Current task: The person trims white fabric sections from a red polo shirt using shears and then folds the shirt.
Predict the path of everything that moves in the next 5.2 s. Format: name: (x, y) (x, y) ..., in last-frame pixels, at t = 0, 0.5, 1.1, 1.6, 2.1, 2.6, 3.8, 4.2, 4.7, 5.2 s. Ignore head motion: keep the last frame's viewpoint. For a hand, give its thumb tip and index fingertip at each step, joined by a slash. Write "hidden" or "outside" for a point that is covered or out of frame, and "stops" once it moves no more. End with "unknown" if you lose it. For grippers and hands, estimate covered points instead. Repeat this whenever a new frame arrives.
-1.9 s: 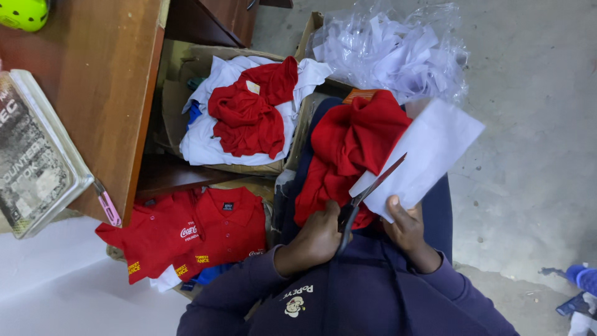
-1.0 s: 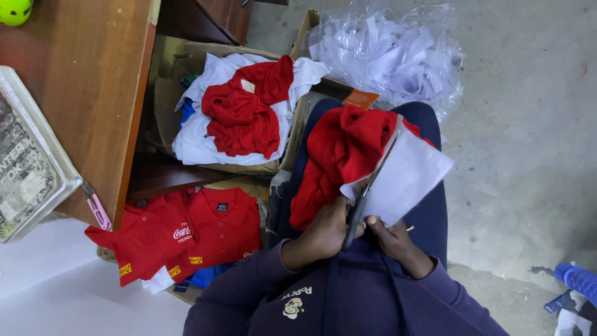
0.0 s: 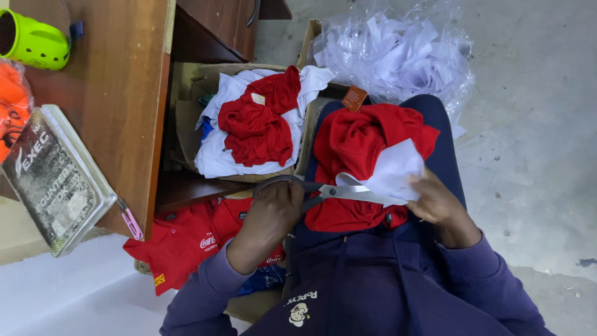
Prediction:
black-handled shears: (328, 191) (341, 209) (351, 210) (352, 214) (345, 201) (343, 226) (338, 224) (328, 237) (342, 220) (330, 232)
white backing fabric piece: (392, 175) (431, 178) (407, 187) (405, 195) (408, 193) (452, 188) (424, 161) (427, 167) (420, 175) (421, 168)
left hand: (293, 193)/(290, 187) (326, 232)/(318, 215) (335, 240)/(329, 215) (330, 239)/(328, 216) (315, 221)/(314, 201) (310, 240)/(314, 225) (328, 253)/(320, 239) (308, 258)/(307, 246) (322, 247)/(319, 223) (308, 255)/(307, 248)
right hand: (406, 168)/(388, 155) (419, 187)/(428, 198) (393, 202)/(399, 186) (388, 214)/(392, 194) (421, 195)/(413, 175) (439, 193)/(449, 215) (411, 177)/(412, 173) (394, 198)/(393, 184) (386, 210)/(385, 197) (388, 202)/(394, 203)

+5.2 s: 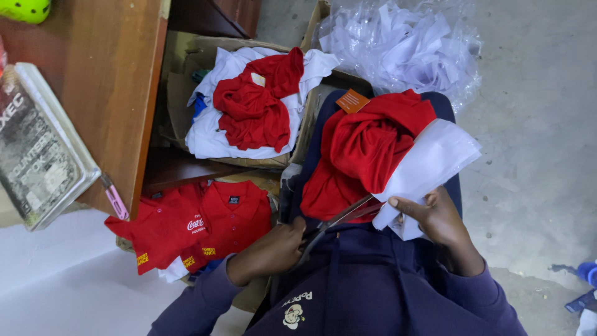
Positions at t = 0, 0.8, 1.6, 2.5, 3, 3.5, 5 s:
black-handled shears: (326, 226) (344, 215) (349, 200) (347, 210) (354, 211) (348, 210) (342, 182)
red polo shirt: (366, 154) (365, 152) (367, 146) (372, 153) (373, 152) (372, 153) (380, 226)
white backing fabric piece: (426, 170) (411, 189) (393, 201) (390, 228) (383, 224) (384, 225) hidden
left hand: (301, 248)/(301, 241) (326, 244)/(317, 218) (333, 227)/(327, 205) (315, 234)/(315, 211) (329, 234)/(322, 215) (326, 232)/(320, 213) (359, 211)/(350, 202)
right hand: (389, 201)/(394, 202) (367, 219)/(373, 230) (351, 213)/(361, 227) (381, 217)/(378, 210) (373, 215)/(367, 207) (375, 218)/(369, 215) (423, 105)/(430, 96)

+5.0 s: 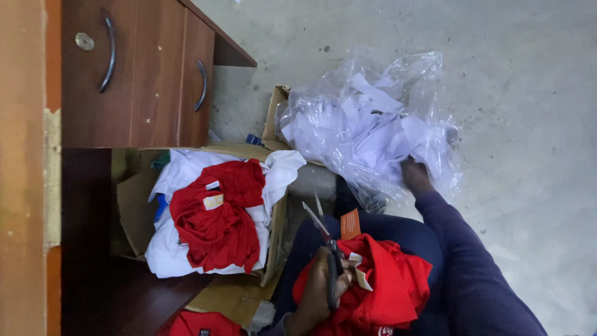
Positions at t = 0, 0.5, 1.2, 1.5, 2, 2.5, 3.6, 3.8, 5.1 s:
black-handled shears: (331, 245) (332, 216) (174, 163) (103, 199) stops
red polo shirt: (373, 285) (365, 275) (381, 225) (351, 223) (360, 246) (355, 246) (359, 250) (363, 247) (336, 222)
left hand: (351, 271)/(342, 262) (352, 245)/(346, 239) (188, 191)/(163, 183) (115, 221)/(97, 224) (348, 215)/(347, 200) (330, 229)/(336, 209) (339, 213)/(343, 191) (350, 218)/(346, 187) (375, 255)/(371, 243)
right hand: (400, 161)/(405, 153) (395, 184)/(395, 162) (437, 216)/(429, 200) (409, 220)/(405, 215) (385, 294)/(378, 269) (371, 258)/(374, 214) (374, 257)/(360, 245) (379, 246)/(370, 235) (367, 307)/(354, 300)

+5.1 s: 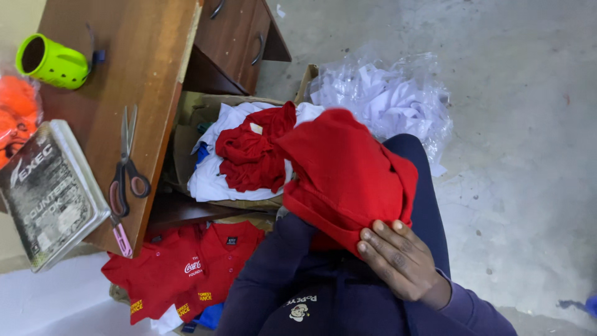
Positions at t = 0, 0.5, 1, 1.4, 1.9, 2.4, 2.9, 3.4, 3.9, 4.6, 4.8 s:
red polo shirt: (347, 182) (357, 174) (359, 178) (357, 177) (355, 177) (354, 177) (354, 177) (354, 176) (353, 176) (352, 192) (353, 191)
left hand: (383, 219)/(380, 208) (362, 228)/(354, 222) (326, 223)/(333, 210) (347, 221)/(344, 216) (350, 217)/(354, 222) (344, 212)/(342, 222) (353, 232)/(345, 219) (350, 234)/(351, 232) (354, 230)/(351, 222) (383, 280)/(380, 276) (336, 224)/(342, 219)
right hand: (374, 253)/(362, 245) (414, 172)/(410, 161) (377, 239)/(368, 212) (378, 231)/(368, 223) (362, 224)/(355, 219) (354, 224)/(349, 216) (354, 224)/(349, 215) (360, 232)/(358, 225) (355, 221)/(357, 213) (354, 235)/(374, 243) (358, 225)/(361, 235)

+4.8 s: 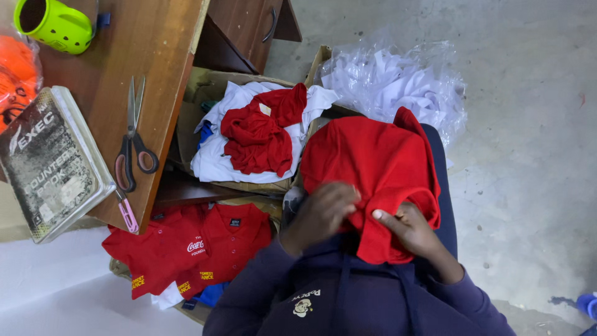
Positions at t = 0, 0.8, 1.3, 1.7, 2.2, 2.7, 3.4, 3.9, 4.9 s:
red polo shirt: (371, 179) (330, 196) (341, 188) (299, 154) (258, 135) (376, 177) (378, 188) (377, 193) (366, 185)
left hand: (353, 212)/(359, 207) (238, 247)/(241, 242) (307, 231)/(311, 199) (249, 188)/(259, 177) (178, 233)/(175, 224) (434, 276)/(451, 263) (347, 260)/(349, 235) (332, 243)/(337, 232) (210, 189)/(211, 187)
right hand: (375, 214)/(377, 224) (383, 178)/(376, 160) (366, 219)/(362, 196) (343, 118)/(342, 101) (346, 17)/(332, 6) (474, 100)/(463, 97) (372, 248)/(372, 220) (447, 299)/(440, 256) (444, 265)/(428, 244)

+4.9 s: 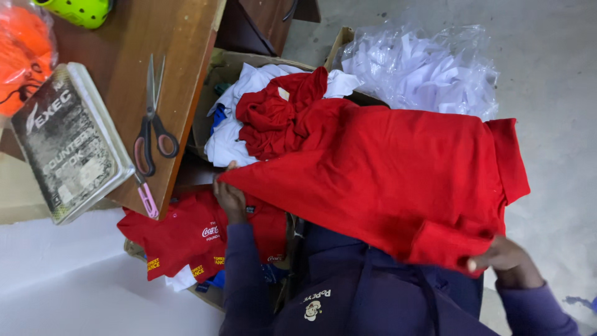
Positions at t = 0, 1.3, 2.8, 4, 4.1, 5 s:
red polo shirt: (392, 177) (391, 160) (418, 178) (412, 174) (406, 175) (413, 158)
left hand: (228, 175)/(229, 172) (263, 143)/(244, 150) (334, 141)/(338, 137) (380, 152)/(387, 137) (367, 136)/(368, 117) (333, 117)/(336, 113)
right hand: (470, 264)/(453, 241) (548, 178)/(560, 187) (466, 215)/(452, 210) (445, 199)/(469, 171) (447, 193)/(461, 171) (521, 112)/(534, 105)

